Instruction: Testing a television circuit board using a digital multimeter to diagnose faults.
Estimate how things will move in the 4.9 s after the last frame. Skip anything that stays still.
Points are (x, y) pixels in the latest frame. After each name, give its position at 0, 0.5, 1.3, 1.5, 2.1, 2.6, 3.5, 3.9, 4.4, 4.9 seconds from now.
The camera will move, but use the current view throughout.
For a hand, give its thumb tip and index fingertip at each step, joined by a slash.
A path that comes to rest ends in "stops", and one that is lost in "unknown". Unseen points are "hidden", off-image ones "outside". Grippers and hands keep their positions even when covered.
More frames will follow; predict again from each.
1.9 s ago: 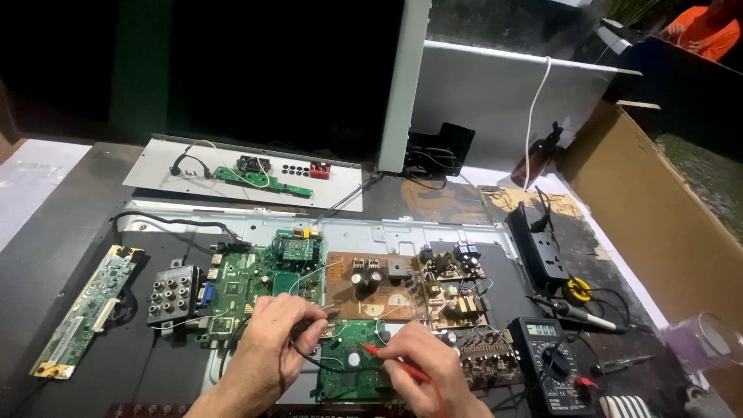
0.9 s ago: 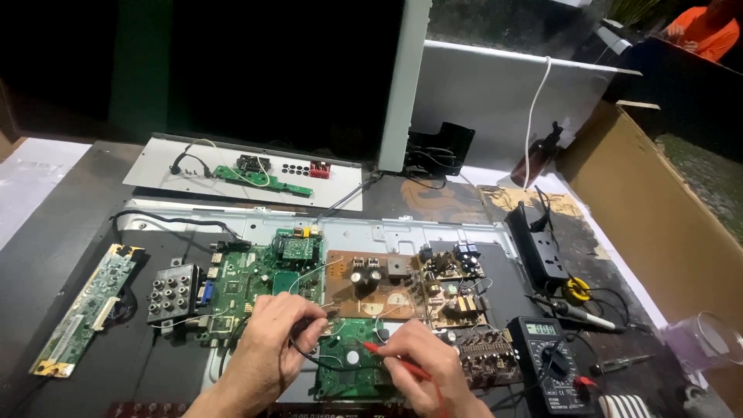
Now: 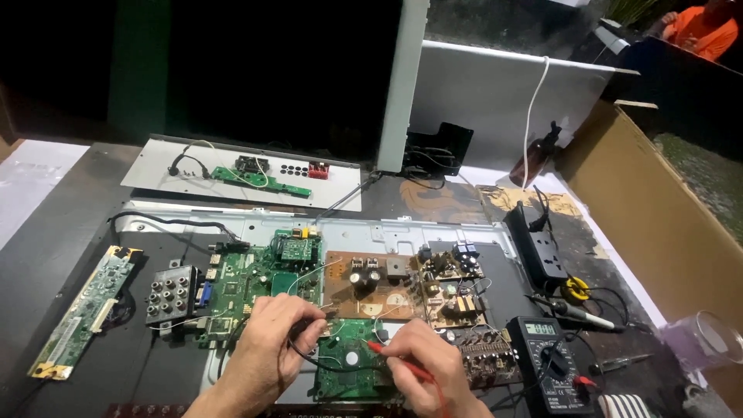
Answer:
black multimeter probe: (303, 323) (304, 323) (304, 324) (303, 324) (299, 333) (308, 338) (307, 334) (302, 327) stops
left hand: (321, 325)/(322, 328) (321, 325)/(322, 331) (322, 325)/(323, 328) (321, 325)/(322, 327) (322, 329)/(320, 340) (332, 341)/(327, 347) (330, 333)/(325, 341) (324, 324)/(321, 333) (322, 321)/(320, 324) (326, 323)/(326, 322)
right hand: (393, 357)/(389, 360) (392, 353)/(382, 355) (386, 356)/(381, 360) (389, 352)/(383, 359) (390, 352)/(383, 354) (382, 352)/(377, 350) stops

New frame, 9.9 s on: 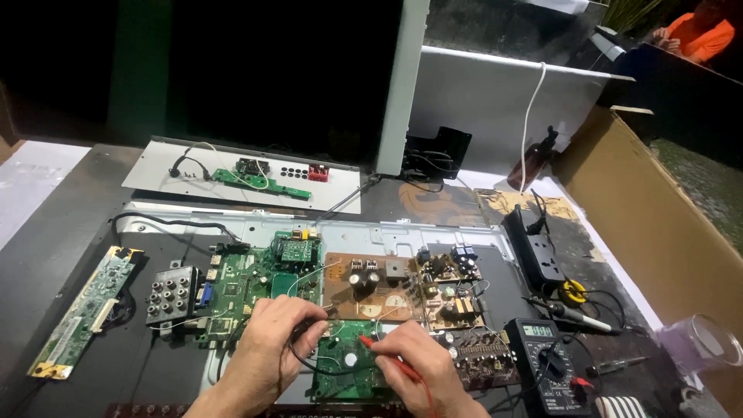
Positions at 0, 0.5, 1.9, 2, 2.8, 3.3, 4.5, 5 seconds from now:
left hand: (323, 326)/(325, 323) (323, 326)/(324, 321) (328, 332)/(322, 341) (327, 331)/(321, 343) (326, 333)/(318, 345) (324, 331)/(318, 345) (322, 329)/(310, 346) (323, 329)/(310, 347)

